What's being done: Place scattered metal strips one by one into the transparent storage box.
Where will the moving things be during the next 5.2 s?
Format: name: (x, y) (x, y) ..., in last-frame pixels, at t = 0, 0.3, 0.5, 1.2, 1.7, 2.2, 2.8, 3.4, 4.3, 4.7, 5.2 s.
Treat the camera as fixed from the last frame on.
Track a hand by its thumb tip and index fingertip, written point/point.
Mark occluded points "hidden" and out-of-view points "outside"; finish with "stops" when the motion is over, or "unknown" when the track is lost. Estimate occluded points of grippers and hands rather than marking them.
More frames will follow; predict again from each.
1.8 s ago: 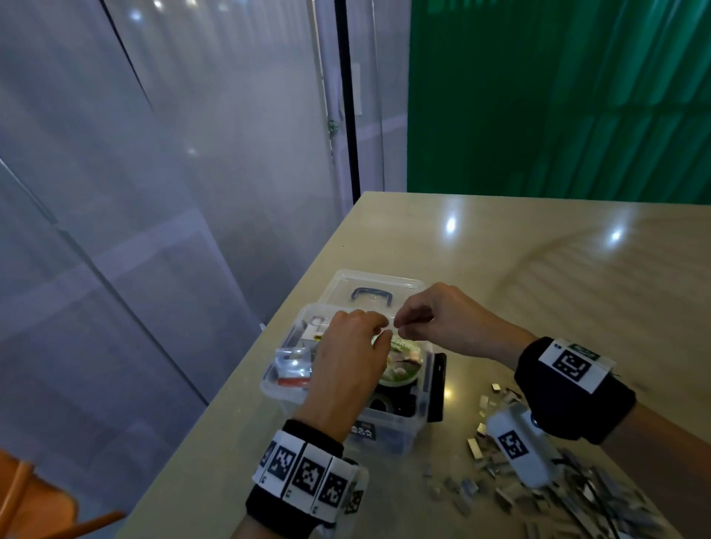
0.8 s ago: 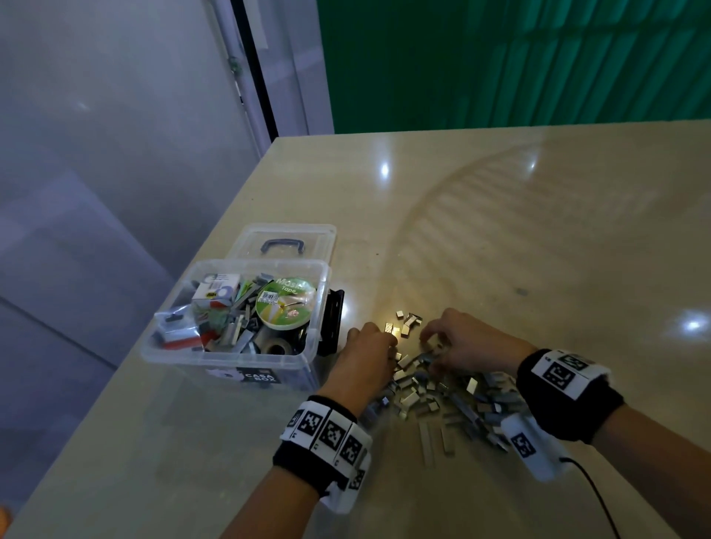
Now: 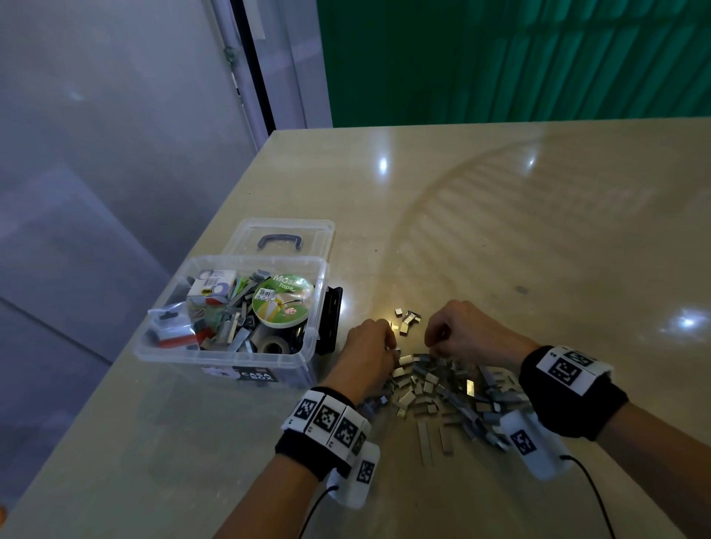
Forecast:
small metal strip: hidden (435, 347) (412, 316) (232, 287) (224, 293) hidden hidden hidden hidden hidden hidden
small metal strip: hidden hidden hidden hidden hidden hidden hidden hidden (414, 326) (335, 274) (241, 270)
small metal strip: hidden hidden hidden hidden hidden hidden hidden hidden hidden (316, 273) (233, 276)
left hand: (397, 351)/(395, 346) (409, 341)/(407, 338) (401, 320)/(397, 308) (211, 316)/(214, 325) (200, 307)/(219, 299) (317, 284)/(322, 284) (402, 353)/(398, 348) (408, 360)/(401, 355) (399, 340)/(404, 337) (303, 276)/(312, 271) (232, 275)/(232, 277)
right hand: (431, 347)/(426, 343) (431, 340)/(425, 335) (410, 304)/(404, 301) (241, 282)/(232, 281) (243, 280)/(235, 284) (334, 289)/(328, 294) (425, 358)/(421, 347) (420, 361)/(423, 357) (419, 339)/(410, 331) (344, 282)/(332, 274) (260, 271)/(248, 274)

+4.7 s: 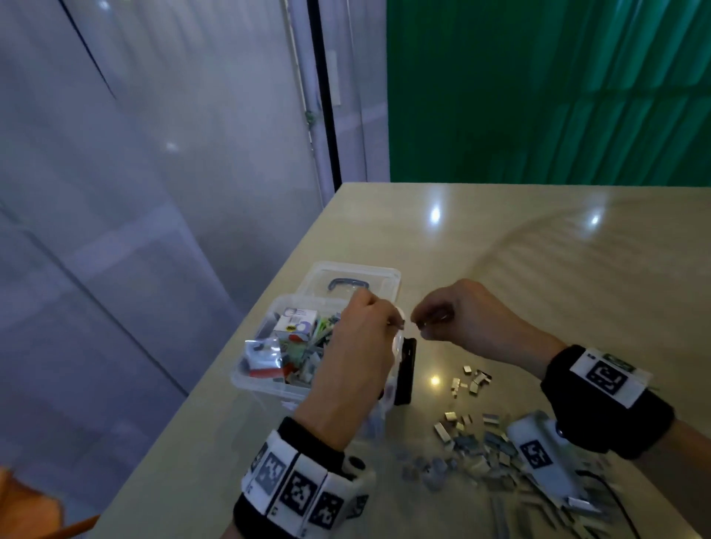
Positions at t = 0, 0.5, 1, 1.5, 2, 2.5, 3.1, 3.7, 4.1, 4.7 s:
small metal strip: (416, 326) (327, 312) hidden hidden hidden hidden hidden hidden hidden hidden
small metal strip: (401, 323) (318, 316) hidden hidden hidden hidden hidden hidden hidden hidden
left hand: (389, 325)/(396, 321) (317, 315)/(317, 317) (323, 302)/(326, 302) (460, 334)/(458, 334) (459, 438)/(441, 407) (464, 426)/(462, 400) (455, 459)/(456, 440) (470, 435)/(473, 425) (468, 441)/(472, 444) (478, 431)/(480, 432)
right hand: (424, 334)/(412, 325) (343, 315)/(332, 316) (366, 307)/(356, 300) (462, 343)/(461, 343) (476, 393)/(473, 351) (511, 416)/(481, 416) (498, 442)/(483, 414) (504, 427)/(492, 416) (495, 429)/(500, 421) (506, 424)/(495, 416)

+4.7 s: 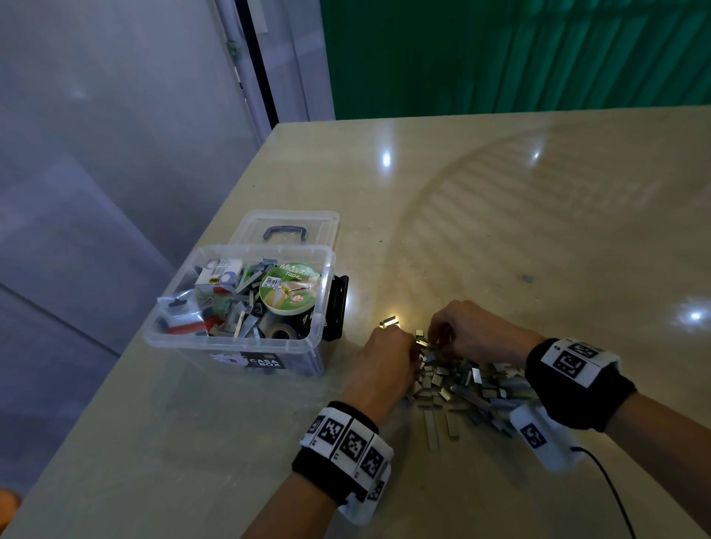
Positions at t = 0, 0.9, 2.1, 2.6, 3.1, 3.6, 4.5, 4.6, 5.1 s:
small bunch of metal strips: hidden (457, 331) (280, 284) (239, 274) hidden hidden hidden hidden hidden
left hand: (414, 356)/(416, 357) (434, 351)/(437, 338) (238, 298)/(245, 298) (221, 283)/(233, 283) (298, 254)/(300, 244) (418, 325)/(413, 313) (430, 350)/(426, 339) stops
right hand: (440, 347)/(430, 340) (464, 326)/(442, 331) (288, 284)/(274, 282) (255, 270)/(234, 273) (323, 271)/(315, 267) (454, 327)/(449, 318) (458, 346)/(442, 347) (459, 344)/(442, 344) (457, 333)/(455, 331)

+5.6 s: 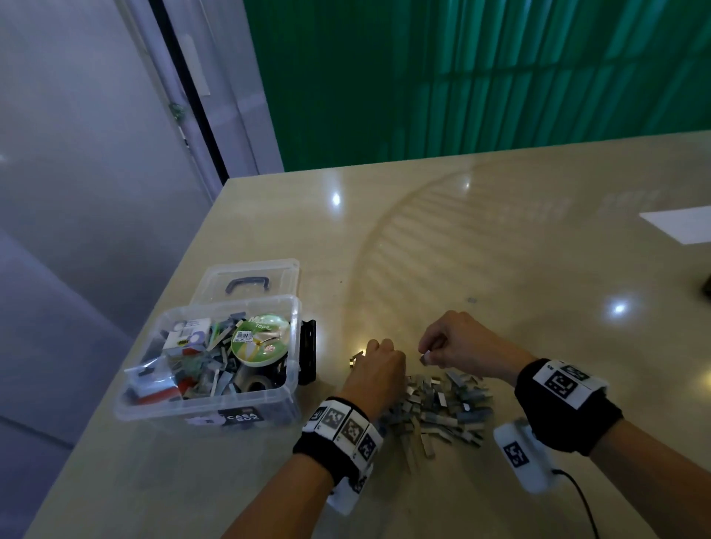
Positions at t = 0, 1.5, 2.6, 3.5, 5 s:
small metal strip: (425, 355) (362, 320) (194, 365) (202, 312) hidden
left hand: (401, 375)/(400, 369) (345, 335)/(356, 332) (158, 351)/(171, 337) (198, 318)/(204, 309) (390, 342)/(386, 334)
right hand: (423, 358)/(421, 356) (361, 324)/(355, 326) (217, 357)/(207, 371) (220, 318)/(206, 314) (403, 346)/(402, 341)

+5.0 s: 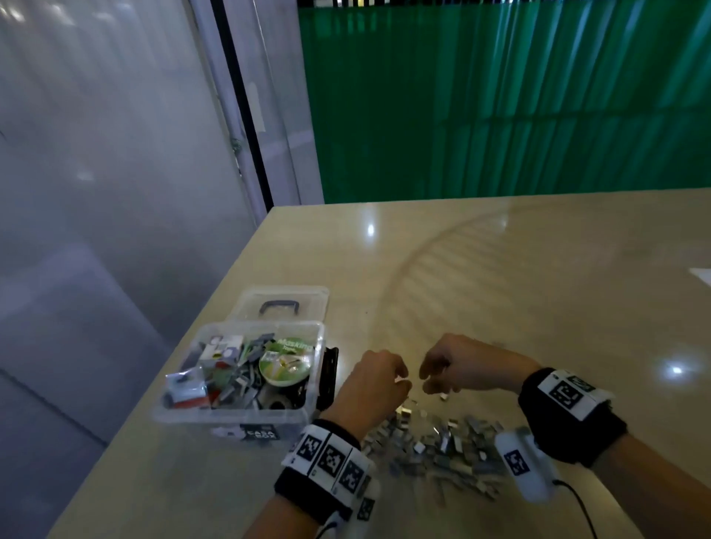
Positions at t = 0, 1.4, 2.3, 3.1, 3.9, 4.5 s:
small metal strip: hidden hidden (416, 413) (310, 345) (271, 340) hidden
left hand: (409, 378)/(406, 370) (418, 422)/(410, 407) (413, 417)/(407, 412) (291, 362)/(286, 358) (239, 343)/(244, 324) (395, 392)/(397, 384)
right hand: (421, 385)/(421, 379) (451, 412)/(445, 415) (425, 424)/(417, 420) (314, 348)/(309, 344) (278, 333)/(276, 336) (405, 378)/(407, 378)

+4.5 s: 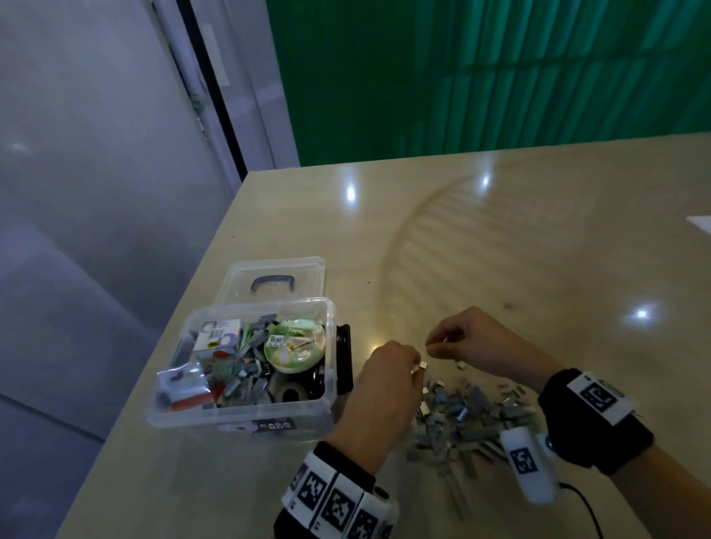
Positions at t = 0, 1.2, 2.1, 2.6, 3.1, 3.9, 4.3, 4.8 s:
small metal strip: hidden (432, 387) (265, 331) (251, 314) hidden hidden hidden hidden
left hand: (420, 367)/(419, 358) (408, 391)/(413, 389) (236, 336)/(238, 329) (239, 323)/(238, 318) (224, 318)/(235, 314) (362, 304)/(368, 303) (421, 364)/(415, 348) (421, 392)/(417, 378)
right hand: (427, 351)/(428, 350) (439, 391)/(442, 394) (282, 332)/(271, 337) (255, 309)/(246, 307) (257, 310)/(251, 302) (386, 304)/(381, 306) (460, 364)/(456, 345) (434, 398)/(437, 389)

